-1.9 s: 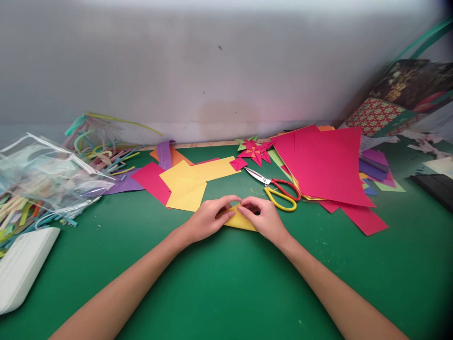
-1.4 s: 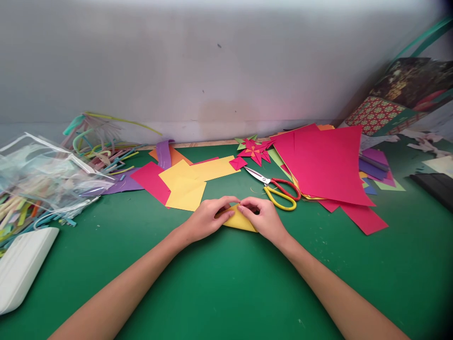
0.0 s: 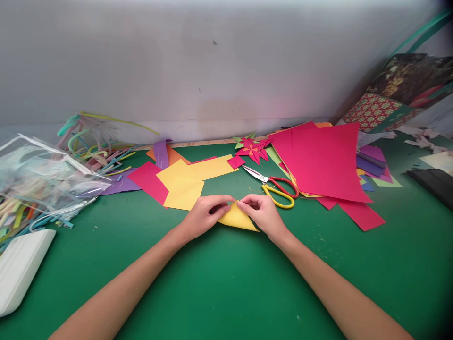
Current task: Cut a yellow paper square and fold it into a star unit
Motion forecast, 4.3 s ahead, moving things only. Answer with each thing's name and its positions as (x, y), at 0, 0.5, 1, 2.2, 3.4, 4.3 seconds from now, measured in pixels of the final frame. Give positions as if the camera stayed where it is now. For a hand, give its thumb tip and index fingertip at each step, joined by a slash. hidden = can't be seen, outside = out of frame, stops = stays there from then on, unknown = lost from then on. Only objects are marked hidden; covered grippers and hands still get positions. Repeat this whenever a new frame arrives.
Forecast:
folded yellow paper triangle: (237, 217) (237, 218) (237, 217) (251, 195) (234, 180) (234, 198)
left hand: (229, 207)/(235, 203) (229, 207)/(235, 203) (229, 207)/(236, 202) (220, 188)/(219, 186) (225, 206)/(229, 207) (227, 195)/(227, 201)
right hand: (237, 204)/(237, 209) (237, 203)/(238, 209) (237, 203)/(238, 209) (260, 185)/(259, 189) (257, 195)/(233, 191) (244, 199)/(243, 197)

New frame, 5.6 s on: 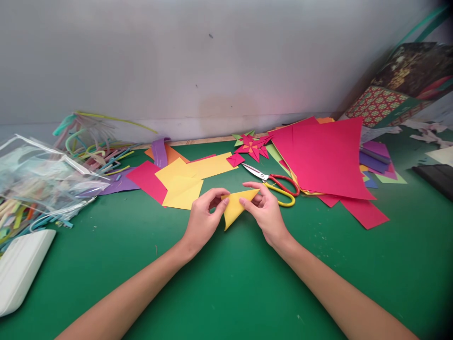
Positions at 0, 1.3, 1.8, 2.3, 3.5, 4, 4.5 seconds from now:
right hand: (240, 199)/(245, 186) (248, 191)/(246, 193) stops

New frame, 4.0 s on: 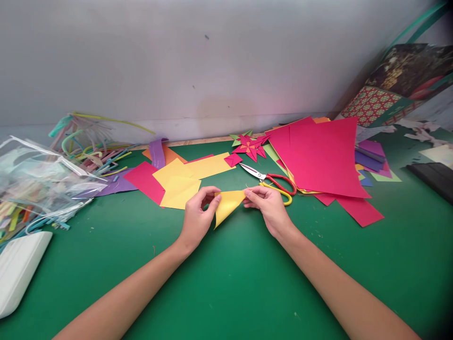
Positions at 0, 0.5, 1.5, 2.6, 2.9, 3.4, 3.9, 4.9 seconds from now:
right hand: (244, 191)/(244, 191) (244, 191)/(243, 192) (244, 191)/(243, 191) (238, 198)/(243, 184) (242, 195)/(245, 185) (246, 191)/(245, 184) stops

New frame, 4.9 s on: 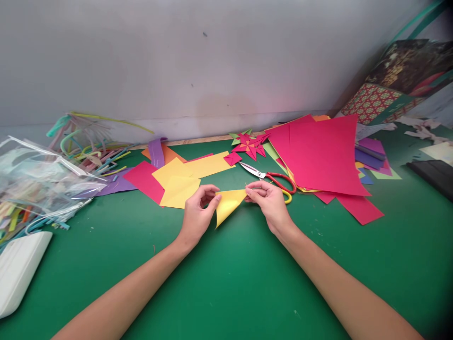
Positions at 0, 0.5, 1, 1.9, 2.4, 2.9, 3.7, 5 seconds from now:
right hand: (245, 189)/(247, 188) (245, 188)/(247, 186) (245, 188)/(246, 186) (245, 188)/(246, 186) (239, 196)/(240, 185) (238, 197)/(237, 191) (233, 197)/(230, 206) (225, 205)/(224, 209)

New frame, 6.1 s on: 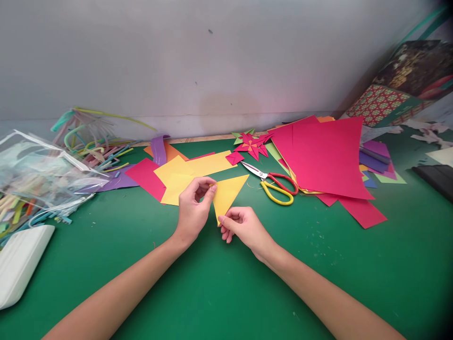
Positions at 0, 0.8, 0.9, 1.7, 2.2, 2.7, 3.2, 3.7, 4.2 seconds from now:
folded yellow paper triangle: (227, 193) (222, 189) (222, 190) (229, 196) (230, 196) (228, 193) (232, 200) (231, 201) (228, 196)
right hand: (216, 217)/(219, 227) (212, 230)/(220, 222) (214, 224)/(218, 217) (217, 218)/(219, 225) (216, 221)/(214, 223) (209, 238)/(207, 227) (226, 206)/(224, 214) (225, 210)/(223, 216) (219, 217)/(221, 209)

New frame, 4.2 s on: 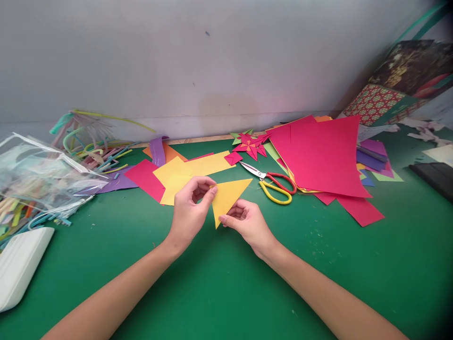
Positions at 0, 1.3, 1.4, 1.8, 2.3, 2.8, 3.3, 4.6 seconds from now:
folded yellow paper triangle: (226, 196) (219, 188) (220, 189) (226, 189) (225, 192) (226, 195) stops
left hand: (217, 189)/(217, 187) (207, 181)/(203, 174) (209, 182)/(205, 176) (212, 186)/(208, 179) (215, 186)/(214, 183) (217, 188)/(216, 184) (217, 188)/(217, 185) (218, 189)/(218, 188)
right hand: (218, 217)/(219, 209) (210, 231)/(213, 216) (212, 226)/(212, 213) (218, 212)/(216, 218) (215, 216)/(212, 219) (214, 217)/(212, 221) (215, 217)/(210, 223) (224, 207)/(224, 217)

